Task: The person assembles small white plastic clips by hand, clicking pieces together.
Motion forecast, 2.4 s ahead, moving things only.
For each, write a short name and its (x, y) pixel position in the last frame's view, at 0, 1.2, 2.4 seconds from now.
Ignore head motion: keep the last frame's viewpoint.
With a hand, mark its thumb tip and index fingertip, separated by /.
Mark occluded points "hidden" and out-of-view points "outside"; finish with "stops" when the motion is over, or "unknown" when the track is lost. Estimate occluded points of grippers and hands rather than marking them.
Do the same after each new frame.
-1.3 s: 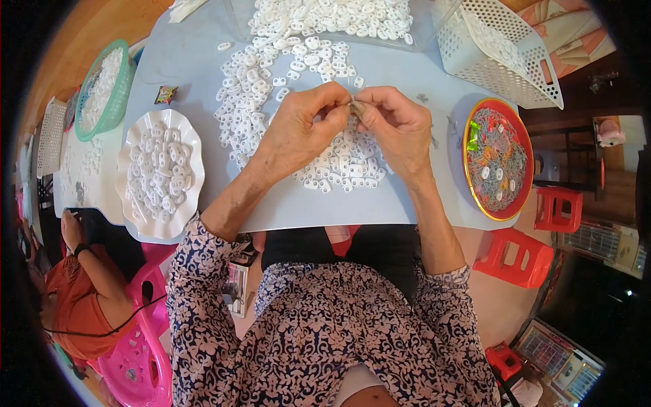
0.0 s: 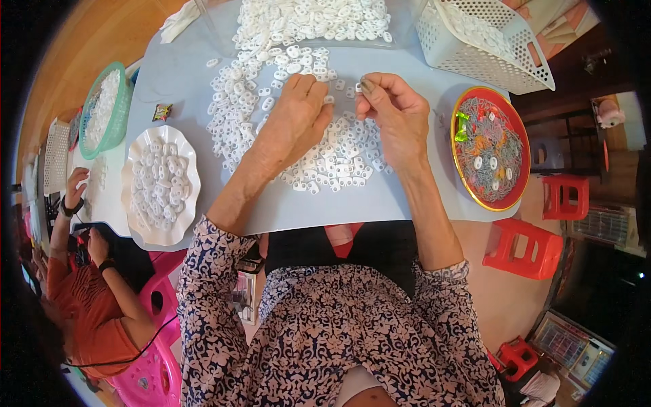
small gray metal clip inserts: (360, 88) (344, 99) (337, 107)
left hand: (324, 109)/(327, 99) (319, 91)/(324, 83) (326, 94)/(333, 90)
right hand: (365, 85)/(359, 82) (350, 100)/(343, 88) (343, 110)/(339, 88)

